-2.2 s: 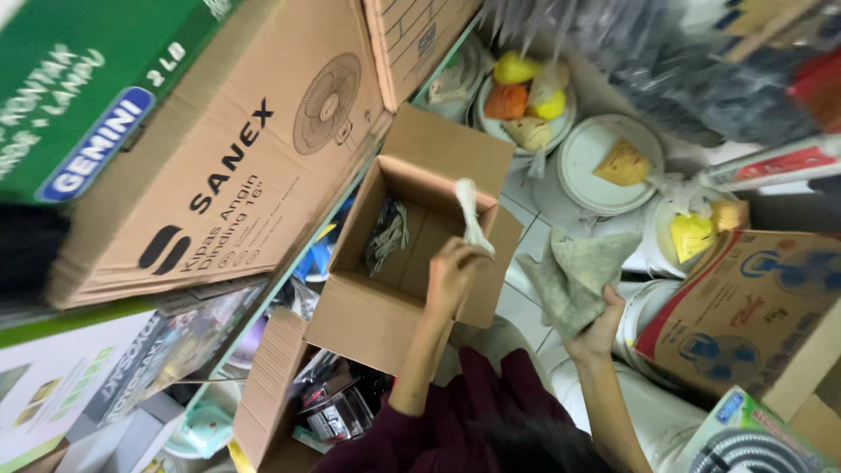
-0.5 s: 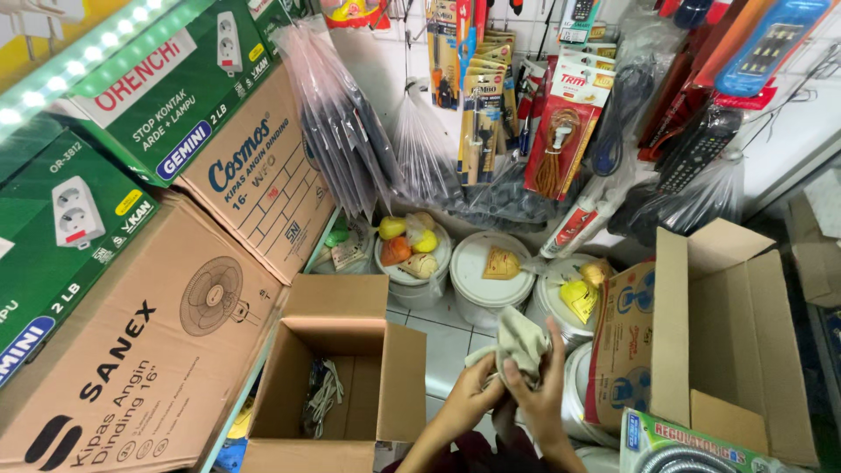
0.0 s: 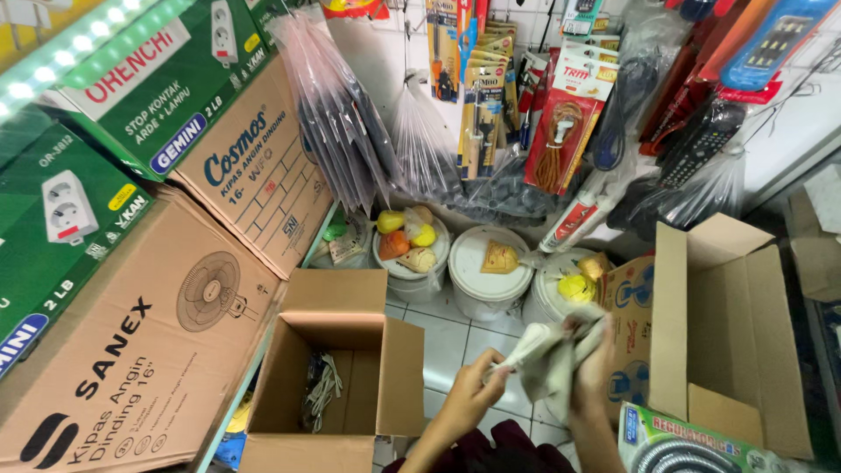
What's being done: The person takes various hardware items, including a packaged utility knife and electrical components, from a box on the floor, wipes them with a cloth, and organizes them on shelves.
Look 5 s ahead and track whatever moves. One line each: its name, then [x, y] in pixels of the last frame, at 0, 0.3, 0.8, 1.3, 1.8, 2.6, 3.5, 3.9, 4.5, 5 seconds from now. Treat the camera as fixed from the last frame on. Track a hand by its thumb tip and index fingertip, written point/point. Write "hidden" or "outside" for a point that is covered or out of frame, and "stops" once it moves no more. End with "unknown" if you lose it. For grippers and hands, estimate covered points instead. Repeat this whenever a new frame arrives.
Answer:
grey-green cloth: [557, 368] [513, 364] [510, 379] [485, 412] [493, 423] [542, 374] [553, 391] [529, 319] [462, 207] [434, 34]
bundled white power cord: [523, 351] [525, 355] [489, 366] [466, 355] [483, 356] [491, 340] [504, 355] [513, 324] [422, 209] [402, 47]
left hand: [505, 370]/[505, 373] [510, 366]/[507, 356] [509, 377]/[506, 359] [473, 357]/[485, 353] [482, 354]/[492, 345] [485, 336]/[499, 322] [507, 348]/[495, 327] [515, 330]/[511, 310] [426, 202]/[436, 201] [409, 60]/[404, 51]
right hand: [605, 321]/[577, 314] [535, 358]/[524, 339] [499, 371]/[505, 365] [486, 383]/[470, 369] [504, 349]/[481, 369] [572, 339]/[537, 334] [579, 358]/[563, 346] [521, 323]/[525, 306] [455, 203]/[448, 184] [425, 39]/[435, 19]

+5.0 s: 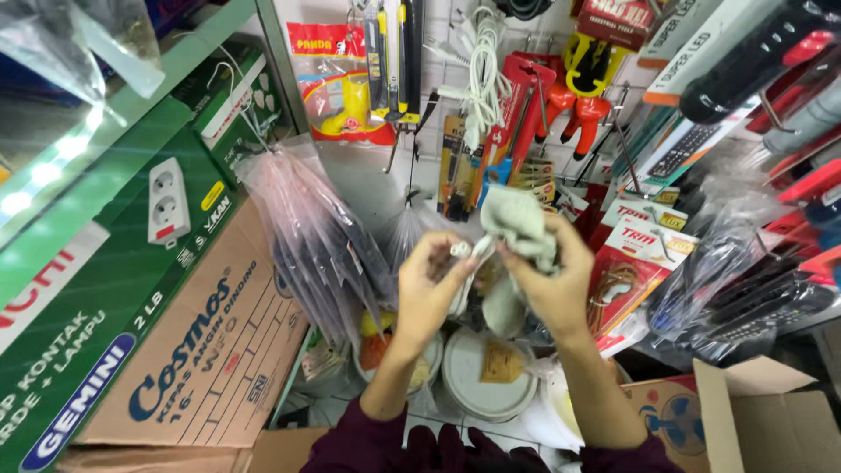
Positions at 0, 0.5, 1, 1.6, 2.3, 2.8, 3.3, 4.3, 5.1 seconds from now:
grey-green cloth: [515, 243] [512, 88] [508, 78] [513, 77] [516, 124] [565, 317] outside outside outside
bundled white power cord: [472, 265] [470, 113] [473, 93] [479, 82] [485, 86] [479, 88] hidden hidden hidden
left hand: [472, 261]/[463, 245] [467, 108]/[457, 93] [467, 90]/[464, 82] [477, 88]/[466, 74] [478, 91]/[462, 67] [465, 187]/[452, 154] outside outside outside
right hand: [501, 247]/[518, 223] [498, 80]/[519, 64] [496, 73]/[511, 66] [495, 79]/[521, 71] [494, 134]/[524, 124] [558, 312]/[585, 301] outside outside outside

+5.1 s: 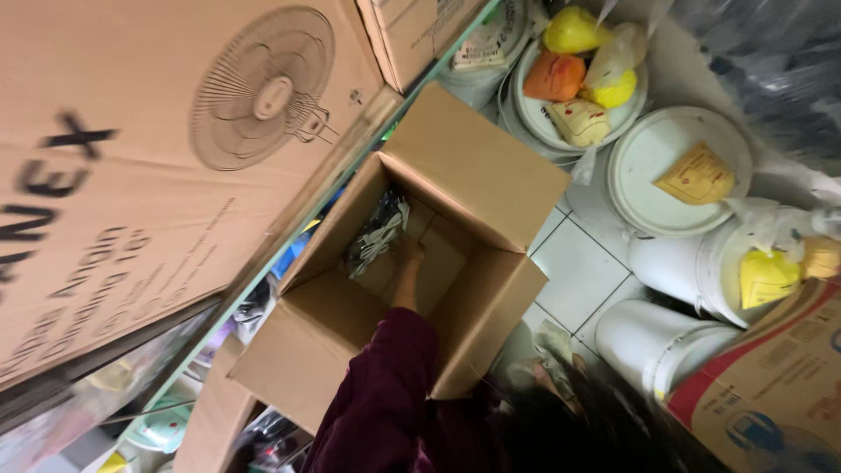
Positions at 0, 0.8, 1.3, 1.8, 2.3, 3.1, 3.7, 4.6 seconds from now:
grey-green cloth: [555, 361] [601, 398] outside outside outside outside outside outside
bundled white power cord: hidden [441, 249] outside outside outside outside outside outside
left hand: [421, 243]/[396, 224] [444, 251]/[429, 250] outside outside outside outside outside outside
right hand: [539, 367]/[551, 353] [601, 407]/[626, 380] outside outside outside outside outside outside

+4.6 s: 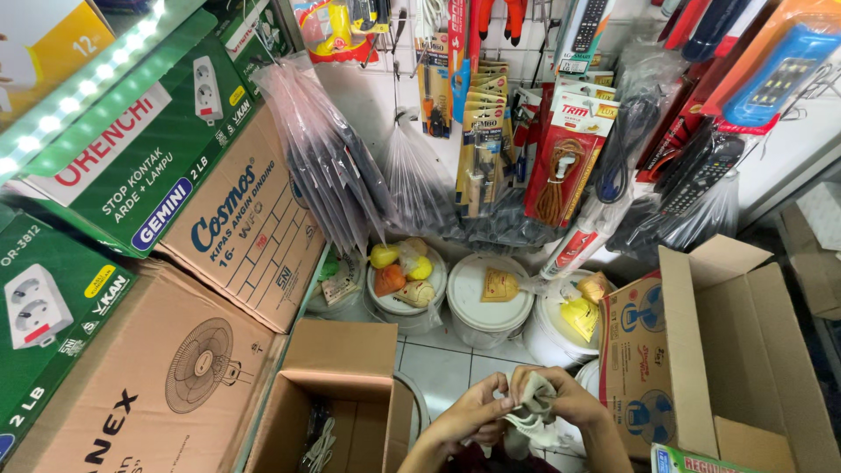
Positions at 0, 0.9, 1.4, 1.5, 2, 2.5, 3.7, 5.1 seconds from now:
grey-green cloth: [531, 405] [499, 368] [493, 353] [492, 352] [502, 332] [497, 303] [430, 97] [537, 266]
bundled white power cord: [520, 418] [477, 340] [455, 343] [452, 342] [455, 293] [465, 237] [430, 17] hidden
left hand: [507, 399]/[501, 396] [483, 356]/[479, 353] [485, 358]/[479, 350] [484, 357]/[476, 346] [468, 293]/[466, 284] [468, 235]/[471, 233] [432, 18]/[430, 30] [452, 296]/[456, 290]
right hand: [534, 408]/[525, 399] [493, 370]/[493, 346] [489, 357]/[492, 334] [486, 356]/[490, 335] [515, 302]/[497, 295] [509, 268]/[499, 284] [433, 64]/[438, 67] [537, 243]/[533, 237]

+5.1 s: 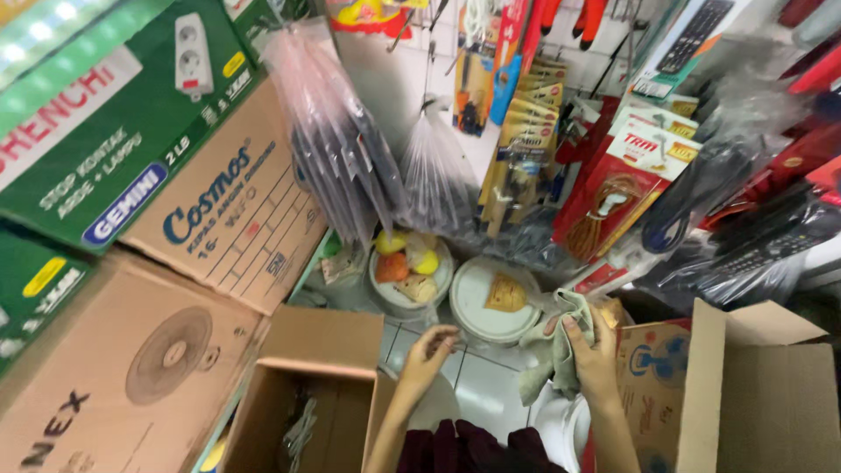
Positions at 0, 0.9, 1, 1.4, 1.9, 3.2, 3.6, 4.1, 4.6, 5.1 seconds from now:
grey-green cloth: [557, 344] outside outside outside outside [410, 445] outside outside [565, 463] [570, 437]
bundled white power cord: hidden hidden hidden hidden [321, 422] [330, 432] outside outside outside outside
left hand: [450, 340]/[456, 331] outside outside [343, 431]/[326, 422] [330, 427]/[314, 418] [346, 435]/[340, 409] outside outside outside/[528, 467] [559, 463]/[553, 452]
right hand: [564, 318]/[560, 304] outside outside outside [403, 470]/[405, 458] [439, 435]/[427, 410] outside/[399, 468] outside/[500, 466] [596, 451]/[563, 406] [569, 426]/[570, 418]

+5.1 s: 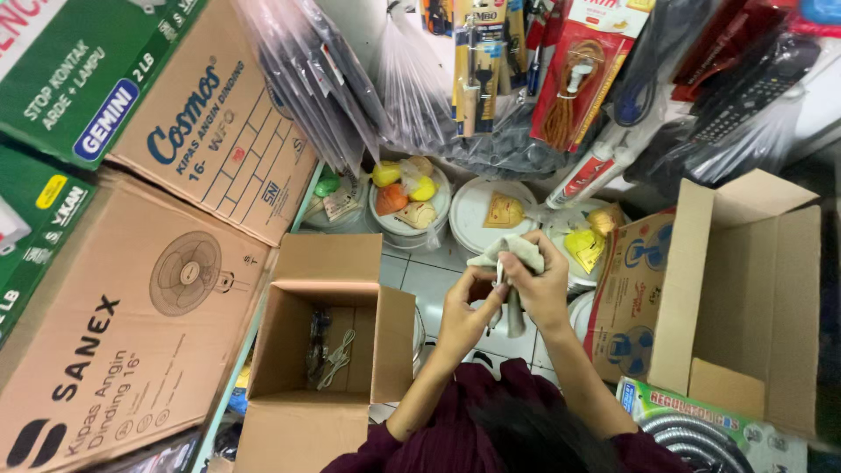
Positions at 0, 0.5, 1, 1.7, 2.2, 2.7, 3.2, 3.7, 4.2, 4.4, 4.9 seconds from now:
grey-green cloth: [513, 265] [503, 287] [513, 293] [483, 264] [412, 53] outside outside [472, 49] [516, 232] [515, 262] [455, 364]
bundled white power cord: [499, 286] [517, 256] [497, 248] [464, 180] outside outside outside outside hidden hidden hidden
left hand: [504, 288]/[500, 282] [502, 262]/[502, 251] [483, 250]/[492, 247] [459, 185]/[457, 191] outside outside outside outside [451, 204]/[456, 200] [457, 263]/[463, 258] [388, 388]/[394, 378]
right hand: [510, 254]/[515, 253] [505, 278]/[507, 253] [535, 265]/[511, 260] [504, 229]/[481, 218] [413, 17]/outside outside outside [484, 23]/[494, 12] [522, 212]/[525, 203] [515, 243]/[515, 235] [446, 350]/[451, 332]

